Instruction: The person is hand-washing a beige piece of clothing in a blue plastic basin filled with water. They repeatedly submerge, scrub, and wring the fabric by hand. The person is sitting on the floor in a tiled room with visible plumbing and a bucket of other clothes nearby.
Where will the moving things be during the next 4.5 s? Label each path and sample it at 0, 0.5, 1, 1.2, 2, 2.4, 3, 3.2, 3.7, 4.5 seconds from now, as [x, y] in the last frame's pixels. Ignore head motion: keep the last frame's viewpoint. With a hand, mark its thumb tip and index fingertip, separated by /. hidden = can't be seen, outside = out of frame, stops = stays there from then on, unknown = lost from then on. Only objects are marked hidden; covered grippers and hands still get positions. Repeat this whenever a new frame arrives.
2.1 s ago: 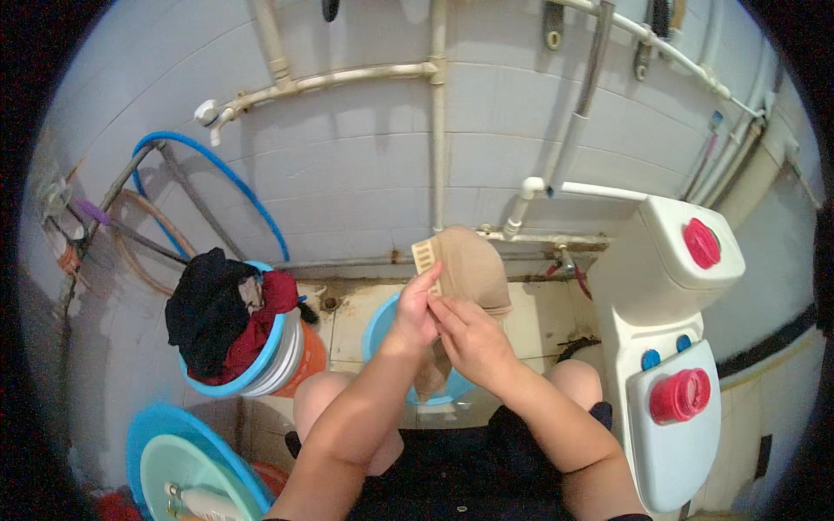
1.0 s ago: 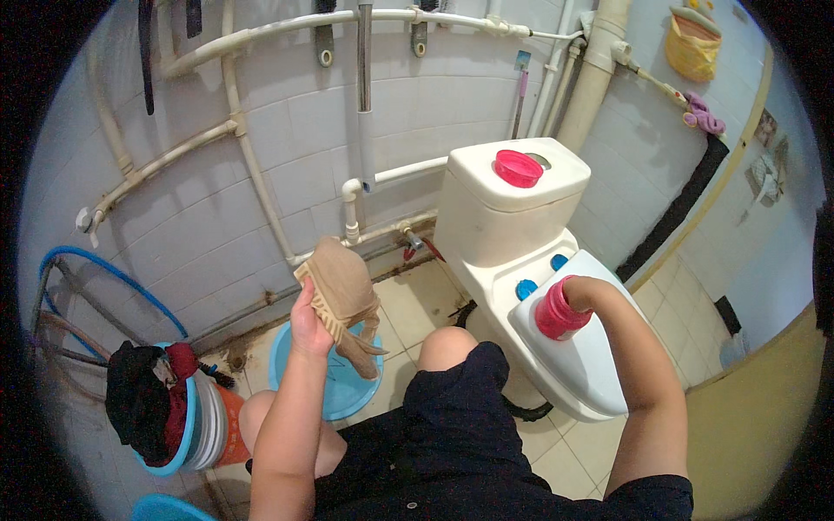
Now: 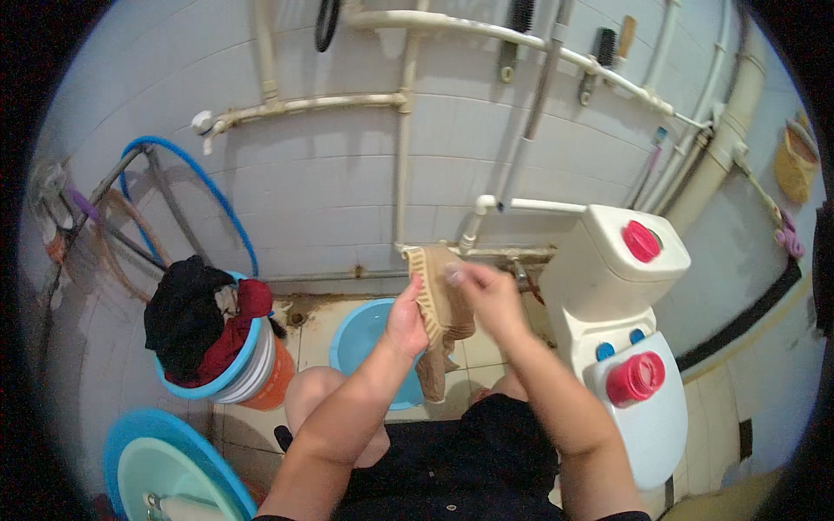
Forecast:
beige garment: [440, 305] [407, 280] [408, 334] [416, 327] [382, 287] [381, 327] [392, 311] [393, 303] [424, 315] [415, 319]
left hand: [416, 272]/[443, 269] [372, 276]/[396, 269] [399, 297]/[410, 298] [411, 316]/[417, 311] [361, 278]/[373, 275] [376, 296]/[397, 287] [378, 272]/[392, 280] [381, 279]/[399, 292] [399, 277]/[422, 286] [388, 278]/[406, 290]
right hand: [457, 277]/[454, 268] [378, 314]/[384, 280] [406, 290]/[410, 290] [413, 274]/[413, 278] [376, 314]/[366, 288] [403, 293]/[394, 279] [388, 305]/[397, 297] [382, 306]/[399, 312] [427, 263]/[426, 272] [414, 276]/[414, 272]

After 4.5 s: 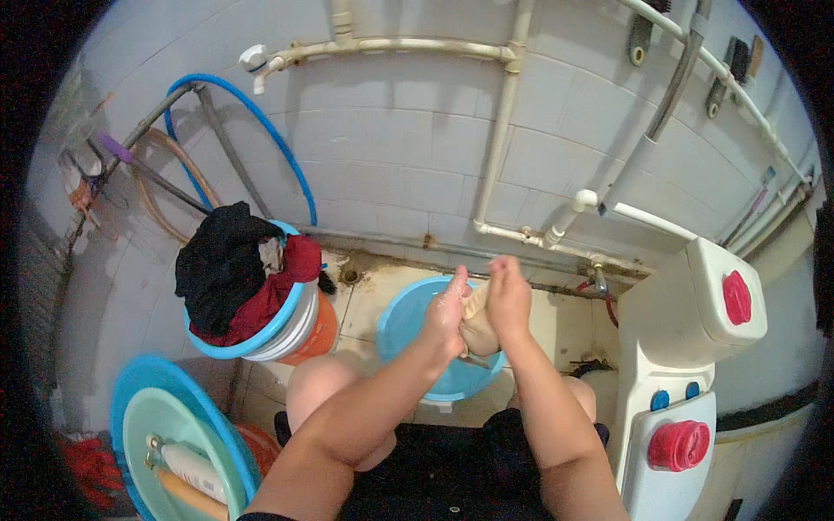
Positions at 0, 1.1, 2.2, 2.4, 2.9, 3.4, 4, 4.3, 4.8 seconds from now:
beige garment: [478, 322] [421, 260] [450, 268] [458, 298] [458, 284] [469, 281] [452, 290] [490, 302] [460, 301]
left hand: [459, 268]/[476, 287] [331, 239]/[374, 219] [447, 277]/[470, 278] [469, 287]/[486, 288] [469, 283]/[480, 279] [482, 293]/[475, 291] [454, 272]/[478, 279] [464, 273]/[503, 282] [470, 293]/[483, 288]
right hand: [489, 272]/[489, 266] [452, 301]/[446, 287] [434, 321]/[450, 318] [458, 296]/[464, 300] [493, 276]/[490, 266] [441, 309]/[448, 309] [471, 293]/[473, 279] [502, 281]/[503, 274] [454, 300]/[455, 306]

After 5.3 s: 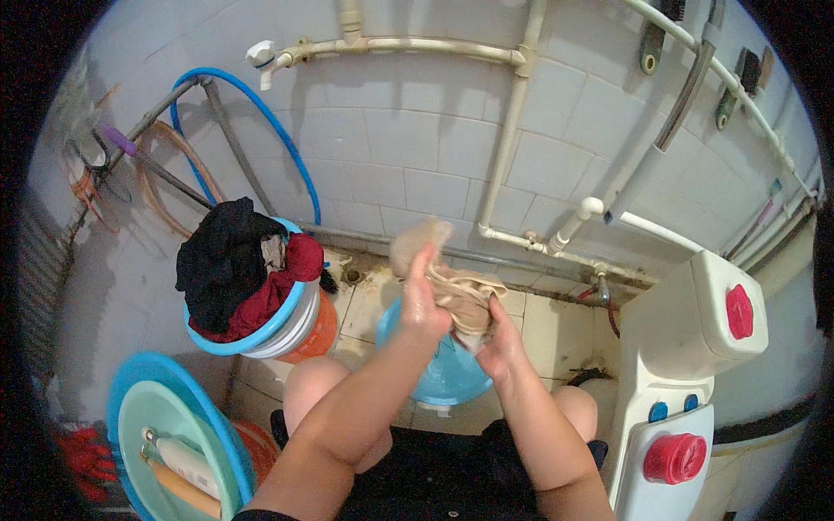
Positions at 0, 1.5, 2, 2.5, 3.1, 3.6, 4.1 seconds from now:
beige garment: [456, 287] [476, 256] [464, 302] [480, 305] [467, 305] [481, 292] [503, 297]
left hand: [429, 248]/[448, 250] [465, 281]/[489, 283] [447, 275]/[468, 274] [461, 281]/[480, 293] [449, 278]/[464, 277] [460, 280]/[474, 287] [493, 290]/[502, 297]
right hand: [493, 297]/[474, 295] [454, 325]/[462, 316] [482, 293]/[480, 277] [427, 360]/[432, 354] [485, 296]/[490, 284] [441, 329]/[455, 335] [531, 269]/[512, 266]

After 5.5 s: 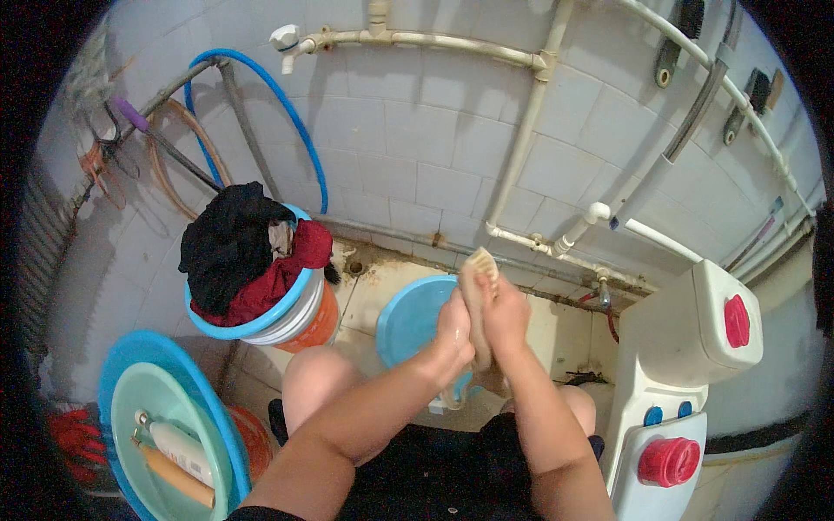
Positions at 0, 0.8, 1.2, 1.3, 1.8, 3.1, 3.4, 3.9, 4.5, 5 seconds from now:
beige garment: [480, 313] [486, 284] [518, 317] [519, 317] [496, 297] [502, 316] [505, 298] [487, 323] [474, 308] [480, 311]
left hand: [464, 280]/[485, 282] [433, 258]/[449, 258] [469, 263]/[499, 271] [468, 260]/[496, 266] [478, 259]/[476, 248] [480, 268]/[515, 280] [467, 253]/[493, 261] [469, 274]/[487, 292] [450, 256]/[462, 263] [471, 258]/[492, 258]
right hand: [478, 280]/[484, 288] [550, 273]/[523, 259] [579, 270]/[559, 283] [574, 268]/[557, 281] [530, 275]/[526, 264] [528, 281]/[536, 274] [545, 279]/[551, 272] [480, 289]/[493, 300] [477, 292]/[483, 283] [473, 324]/[489, 312]

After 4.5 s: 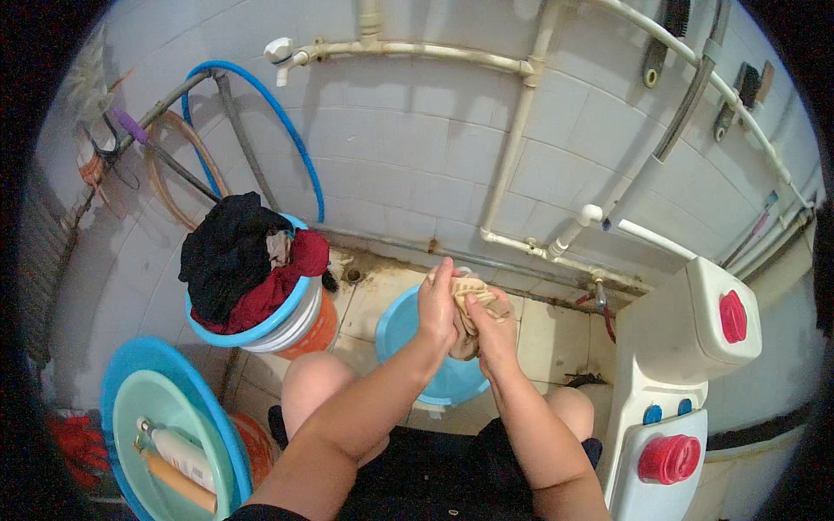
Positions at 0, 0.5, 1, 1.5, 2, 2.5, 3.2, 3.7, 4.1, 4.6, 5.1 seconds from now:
beige garment: [469, 313] [475, 315] [493, 326] [484, 319] [470, 316] [464, 309] [455, 303] [471, 305] [463, 299] [470, 317] [492, 298]
left hand: [445, 262]/[457, 268] [465, 263]/[487, 263] [480, 278]/[508, 296] [462, 272]/[480, 287] [448, 266]/[467, 274] [447, 267]/[465, 276] [452, 283]/[460, 295] [437, 253]/[453, 259] [459, 269]/[474, 281] [458, 283]/[472, 285] [473, 269]/[483, 267]
right hand: [471, 296]/[478, 288] [468, 328]/[483, 316] [499, 312]/[504, 289] [475, 299]/[484, 306] [491, 282]/[488, 279] [479, 302]/[485, 285] [456, 312]/[468, 315] [500, 289]/[496, 278] [433, 339]/[441, 332] [478, 293]/[485, 298] [509, 286]/[516, 267]

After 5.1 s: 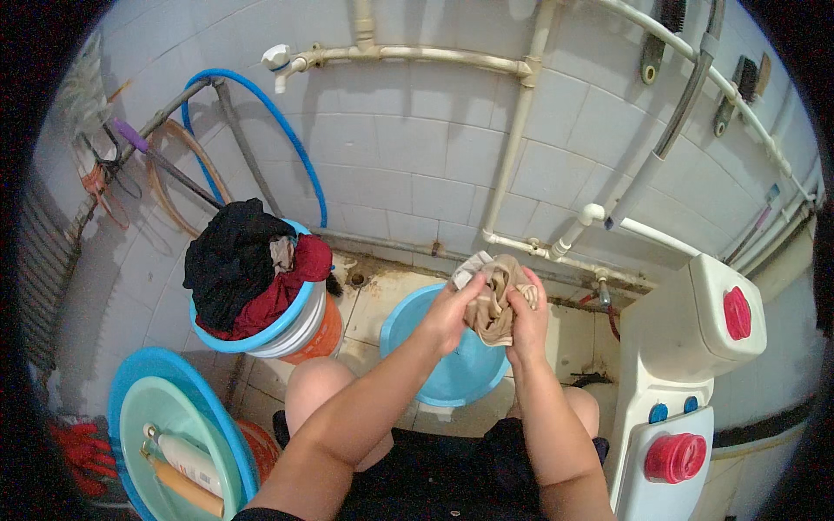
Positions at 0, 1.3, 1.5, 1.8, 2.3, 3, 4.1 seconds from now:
beige garment: [495, 300] [461, 304] [467, 311] [478, 309] [491, 297] [495, 276] [469, 297]
left hand: [475, 272]/[485, 269] [455, 257]/[494, 271] [468, 274]/[487, 282] [474, 275]/[487, 288] [476, 264]/[491, 265] [415, 239]/[432, 243] [446, 245]/[462, 237]
right hand: [511, 287]/[518, 268] [454, 320]/[469, 283] [441, 341]/[451, 306] [458, 317]/[471, 311] [528, 268]/[520, 264] [550, 275]/[536, 263] [524, 280]/[504, 272]

